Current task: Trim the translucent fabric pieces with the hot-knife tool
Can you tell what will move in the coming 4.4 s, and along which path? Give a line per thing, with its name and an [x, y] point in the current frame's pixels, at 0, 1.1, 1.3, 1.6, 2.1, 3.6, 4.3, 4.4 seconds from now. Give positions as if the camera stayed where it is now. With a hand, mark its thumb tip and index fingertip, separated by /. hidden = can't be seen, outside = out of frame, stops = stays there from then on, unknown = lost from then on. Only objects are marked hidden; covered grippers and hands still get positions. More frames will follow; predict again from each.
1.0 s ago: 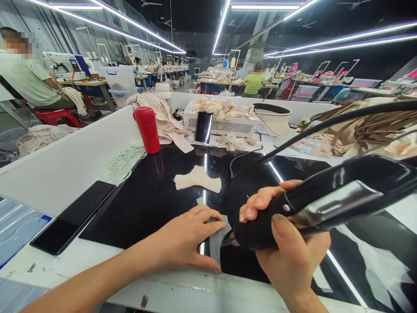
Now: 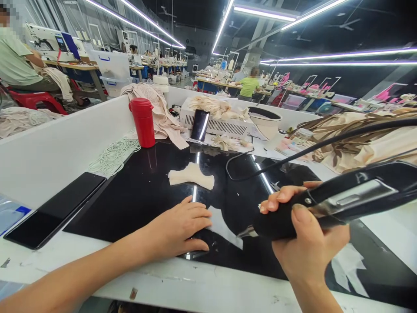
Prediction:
black hot-knife tool: [336, 200] [319, 197] [317, 197] [318, 198] [323, 201] [354, 210] [348, 210] [343, 207]
translucent fabric piece: [218, 224] [217, 226] [217, 228] [217, 229] [216, 229] [216, 234] [220, 237] [220, 236]
left hand: [207, 252]/[215, 229] [206, 258]/[222, 241] [207, 243]/[223, 235] [206, 248]/[223, 239] [202, 254]/[223, 239] [207, 267]/[219, 244] [216, 265]/[232, 236] [216, 264]/[232, 236]
right hand: [286, 200]/[306, 186] [267, 203]/[285, 186] [266, 202]/[283, 186] [268, 202]/[285, 185] [269, 206]/[283, 187] [284, 210]/[300, 191] [285, 208]/[305, 193] [281, 207]/[301, 194]

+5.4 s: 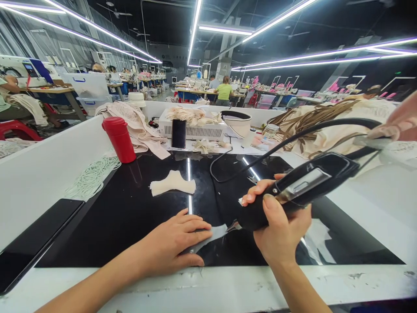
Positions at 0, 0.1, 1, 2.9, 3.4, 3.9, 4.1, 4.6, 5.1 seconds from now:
black hot-knife tool: [295, 189] [292, 189] [288, 171] stops
translucent fabric piece: [212, 235] [212, 235] [197, 235] [171, 185] hidden hidden hidden hidden hidden
left hand: [204, 266]/[218, 237] [204, 266]/[218, 237] [194, 226]/[196, 226] [184, 199]/[193, 198] [206, 217]/[215, 219] [257, 251]/[258, 251] [260, 247]/[258, 248] [252, 241]/[254, 244] [249, 238]/[255, 237]
right hand: [261, 192]/[277, 180] [256, 192]/[273, 180] [210, 228]/[204, 213] unknown

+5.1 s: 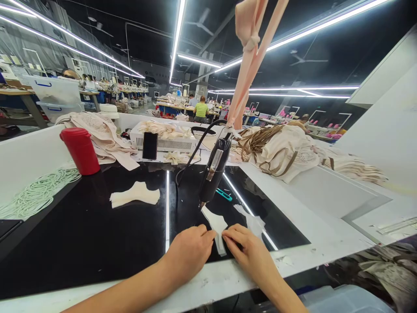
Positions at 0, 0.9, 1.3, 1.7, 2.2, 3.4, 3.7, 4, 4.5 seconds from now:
translucent fabric piece: [217, 226] [217, 226] [216, 224] [218, 226] [218, 228] [202, 242] [182, 257] [174, 257] [154, 252]
left hand: [207, 241]/[213, 240] [213, 246]/[214, 245] [213, 247]/[215, 243] [212, 246]/[216, 242] [215, 248]/[214, 251] [211, 225]/[217, 242] [197, 232]/[200, 247] [182, 239]/[180, 238] [157, 232]/[152, 235]
right hand: [226, 235]/[221, 242] [226, 235]/[222, 241] [224, 238]/[221, 243] [226, 232]/[224, 244] [225, 226]/[227, 237] [233, 264]/[224, 271] [211, 272]/[204, 283] [203, 244]/[193, 234] [170, 253]/[174, 262]

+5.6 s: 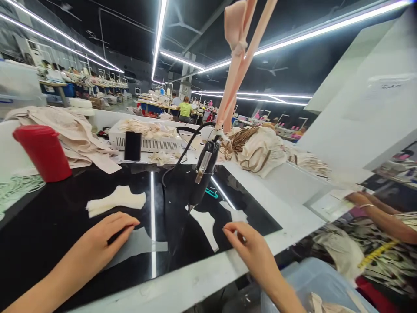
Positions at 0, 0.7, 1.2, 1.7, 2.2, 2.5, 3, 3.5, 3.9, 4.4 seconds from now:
left hand: [132, 230]/[138, 226] [128, 232]/[135, 227] [132, 233]/[137, 229] [132, 233]/[137, 228] [131, 233]/[137, 229] [131, 234]/[136, 229] [138, 239]/[146, 234] [223, 240]/[228, 245] [226, 237]/[225, 241] [229, 232]/[228, 228]
right hand: [225, 231]/[224, 236] [240, 232]/[238, 239] [242, 230]/[238, 241] [238, 236]/[237, 239] [242, 231]/[235, 240] [239, 236]/[235, 236] [236, 239]/[231, 241] [235, 238]/[231, 244] [239, 234]/[234, 243] [243, 220]/[238, 229]

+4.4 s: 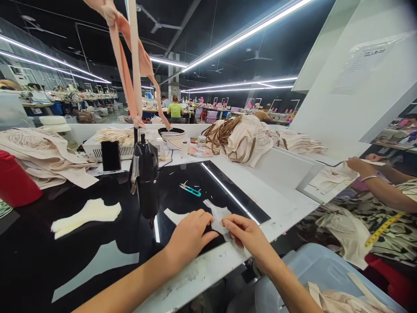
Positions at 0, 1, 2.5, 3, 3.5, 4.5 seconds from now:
translucent fabric piece: [220, 218] [238, 195] [123, 276] [110, 281] outside [84, 281]
left hand: [213, 232]/[212, 227] [200, 228]/[214, 230] [108, 279]/[107, 290] [93, 270]/[89, 294] outside [104, 271]/[109, 275]
right hand: [222, 218]/[221, 227] [254, 184]/[250, 187] [153, 254]/[165, 269] [143, 258]/[161, 281] unknown

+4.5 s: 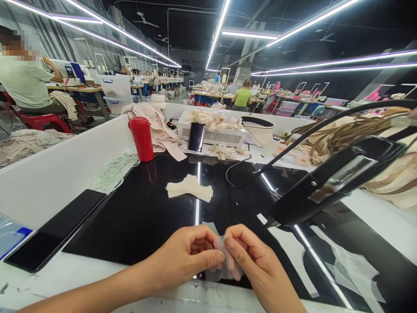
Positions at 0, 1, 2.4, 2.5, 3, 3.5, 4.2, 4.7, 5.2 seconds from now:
black hot-knife tool: [336, 180] [336, 180] [336, 180] [336, 180] [336, 180] [336, 180] [336, 180] [336, 180] [324, 183]
translucent fabric piece: [210, 229] [209, 242] [207, 228] [207, 228] [207, 228] [208, 229] [208, 228] [213, 240] [219, 254]
translucent fabric piece: [223, 259] [210, 237] [207, 227] [207, 227] [207, 227] [208, 228] [208, 227] [213, 239] [220, 253]
left hand: [229, 255]/[220, 255] [204, 231]/[200, 238] [208, 245]/[211, 247] [212, 245]/[213, 242] [212, 246]/[211, 239] [213, 245]/[212, 239] [213, 245]/[212, 239] [214, 251]/[212, 237] [222, 267]/[217, 246]
right hand: [226, 233]/[225, 251] [219, 242]/[212, 237] [218, 240]/[210, 241] [218, 239]/[210, 240] [217, 240]/[210, 241] [219, 238]/[211, 231] [219, 239]/[211, 232] [230, 247]/[222, 231] [315, 196]/[321, 168]

